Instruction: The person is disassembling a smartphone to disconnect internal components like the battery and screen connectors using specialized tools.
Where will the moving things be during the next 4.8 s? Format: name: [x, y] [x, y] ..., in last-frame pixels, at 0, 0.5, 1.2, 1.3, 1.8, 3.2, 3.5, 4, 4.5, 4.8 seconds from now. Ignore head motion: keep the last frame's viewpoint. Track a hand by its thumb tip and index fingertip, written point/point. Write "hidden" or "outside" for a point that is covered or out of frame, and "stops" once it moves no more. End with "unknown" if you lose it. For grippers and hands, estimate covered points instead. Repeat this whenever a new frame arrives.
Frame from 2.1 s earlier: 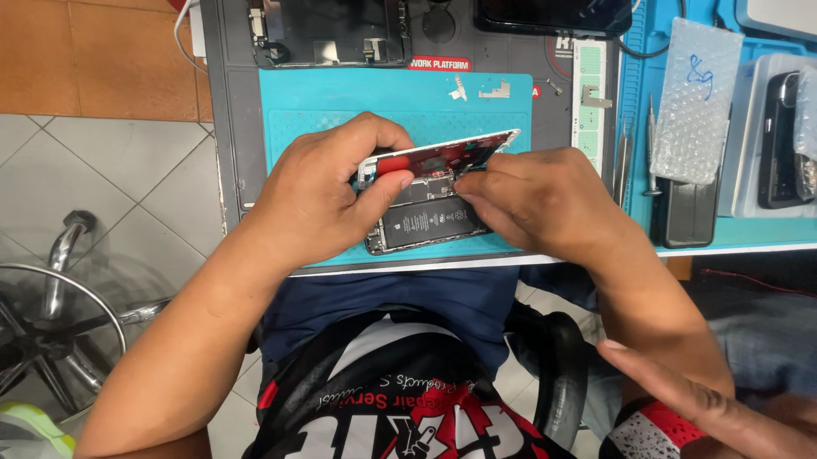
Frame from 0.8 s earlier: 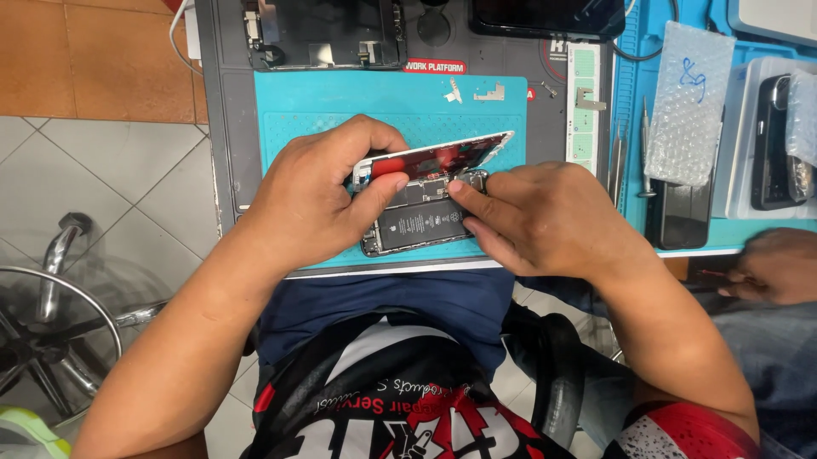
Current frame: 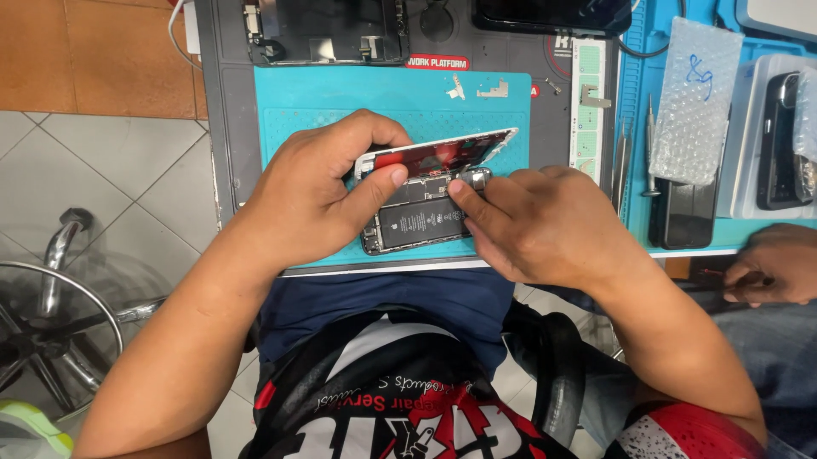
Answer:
right hand: [475, 218]/[449, 181] [470, 223]/[455, 185] [477, 218]/[455, 182] [476, 223]/[456, 184] [471, 227]/[457, 185] [513, 244]/[481, 194] [531, 235]/[471, 185] [525, 233]/[466, 185] stops

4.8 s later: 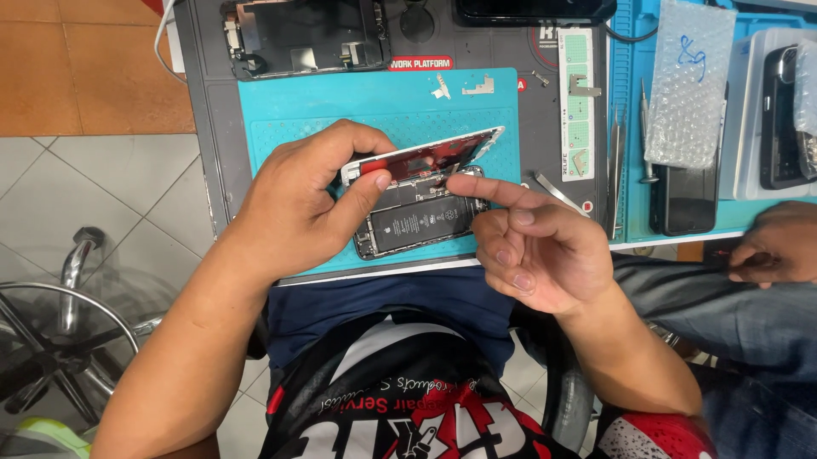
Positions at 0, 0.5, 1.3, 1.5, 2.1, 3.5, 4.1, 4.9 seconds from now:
white phone screen with red backing: [424, 157] [403, 143] [410, 169] [540, 94] [694, 77] stops
left hand: [382, 173]/[388, 161] [364, 154]/[358, 131] [369, 166]/[370, 140] [369, 167]/[377, 126] [362, 157]/[371, 145] [367, 160]/[374, 147] [369, 159]/[377, 145] [390, 270]/[378, 182]
right hand: [514, 226]/[452, 185] [525, 234]/[537, 210] [458, 195]/[474, 144] [555, 164]/[603, 105] [666, 119]/[718, 109] [669, 124]/[726, 106] [606, 236]/[609, 238] [456, 249]/[486, 181]

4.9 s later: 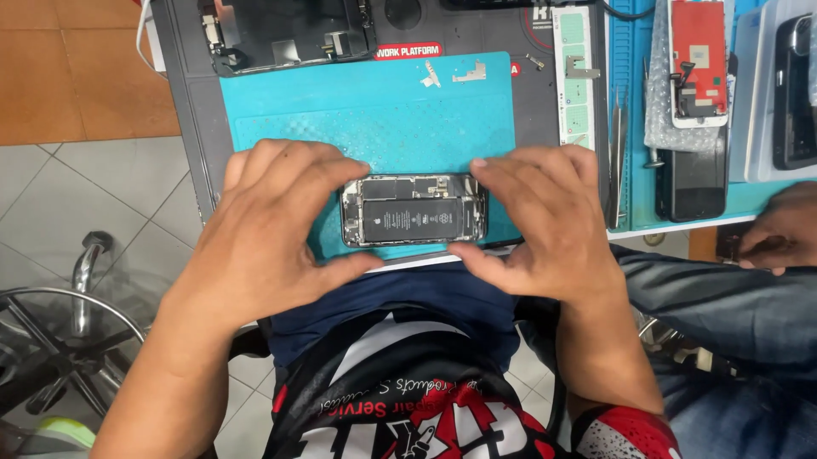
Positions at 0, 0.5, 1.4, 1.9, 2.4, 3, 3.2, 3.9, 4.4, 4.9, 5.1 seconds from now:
open phone body with battery: [414, 209] [416, 207] [414, 206] [402, 196] [411, 194] [400, 193] [400, 198] stops
left hand: [380, 266]/[363, 176] [379, 252]/[367, 176] [379, 255]/[369, 178] [376, 246]/[368, 177] stops
right hand: [447, 243]/[475, 171] [454, 242]/[481, 171] [475, 217]/[468, 206] [457, 203]/[447, 194] [455, 200]/[447, 195] [453, 199]/[447, 193] [452, 202]/[447, 192] [455, 198]/[448, 193] [454, 198]/[447, 195] [450, 207]/[436, 177] [448, 207]/[436, 188]

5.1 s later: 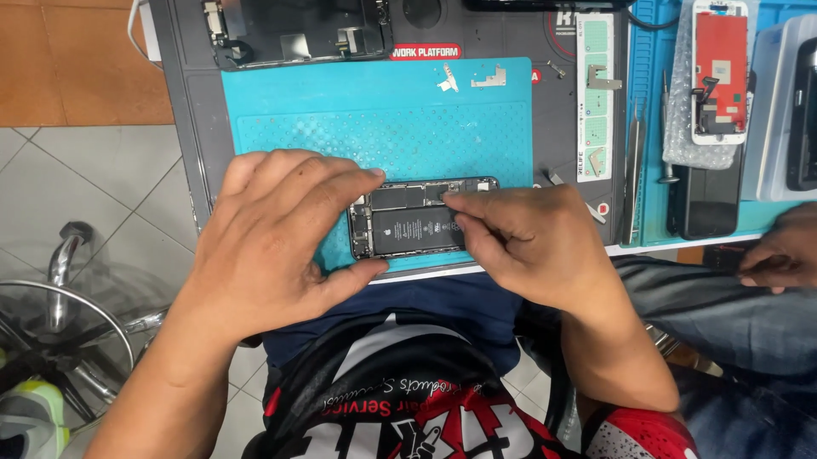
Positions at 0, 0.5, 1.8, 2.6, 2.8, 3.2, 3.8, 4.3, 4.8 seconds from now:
right hand: [464, 220]/[451, 200] [462, 220]/[451, 200] [451, 227]/[442, 214] [449, 218]/[442, 210] [448, 218]/[443, 208] [449, 213]/[446, 209] [448, 212]/[446, 211] [447, 213]/[445, 207] [446, 214]/[440, 203]

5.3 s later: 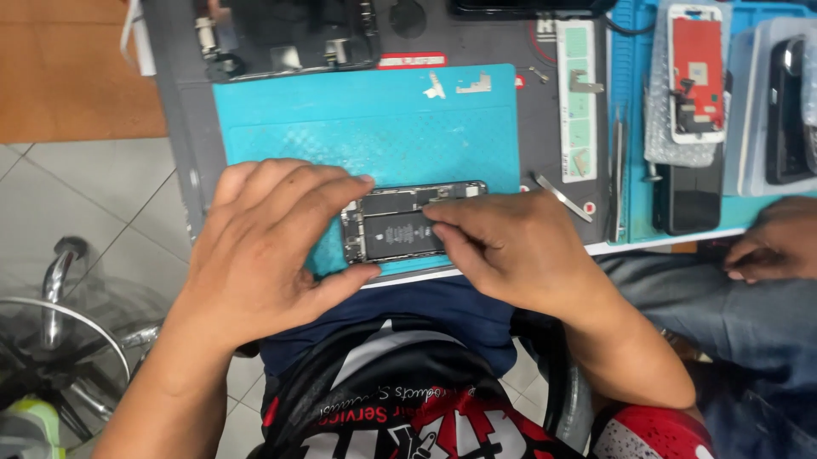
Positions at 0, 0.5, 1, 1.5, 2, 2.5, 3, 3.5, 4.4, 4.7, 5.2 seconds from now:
flat metal pry tool: [563, 198] [563, 198] [547, 189] [545, 207] [575, 245] [470, 228] [430, 214] [420, 212] [470, 229] [484, 205] [432, 236]
right hand: [441, 227]/[427, 212] [511, 214]/[503, 184] [554, 198]/[554, 173] [545, 215]/[546, 193] [567, 265]/[537, 218] [460, 229]/[458, 219] [433, 241]/[432, 225] [428, 241]/[426, 227] [453, 225]/[441, 206] [491, 211]/[478, 196] [435, 223]/[418, 203]

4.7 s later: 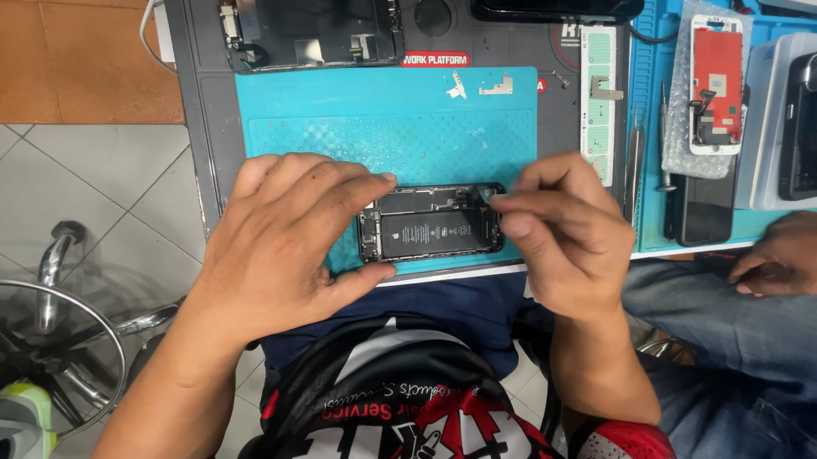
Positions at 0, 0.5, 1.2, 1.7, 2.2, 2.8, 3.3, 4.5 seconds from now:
flat metal pry tool: [511, 210] [455, 239] [551, 235] [490, 230] [494, 192] [493, 175] [479, 159] [479, 159]
left hand: [397, 267]/[386, 184] [397, 267]/[386, 183] [382, 266]/[387, 185] [391, 267]/[387, 184] [392, 272]/[386, 183] [393, 269]/[387, 184] [393, 267]/[387, 184] [395, 258]/[378, 202]
right hand: [514, 216]/[499, 200] [454, 225]/[437, 204] [530, 245]/[505, 212] [482, 236]/[468, 225] [473, 201]/[472, 188] [471, 188]/[473, 181] [463, 181]/[462, 171] [457, 181]/[466, 165]

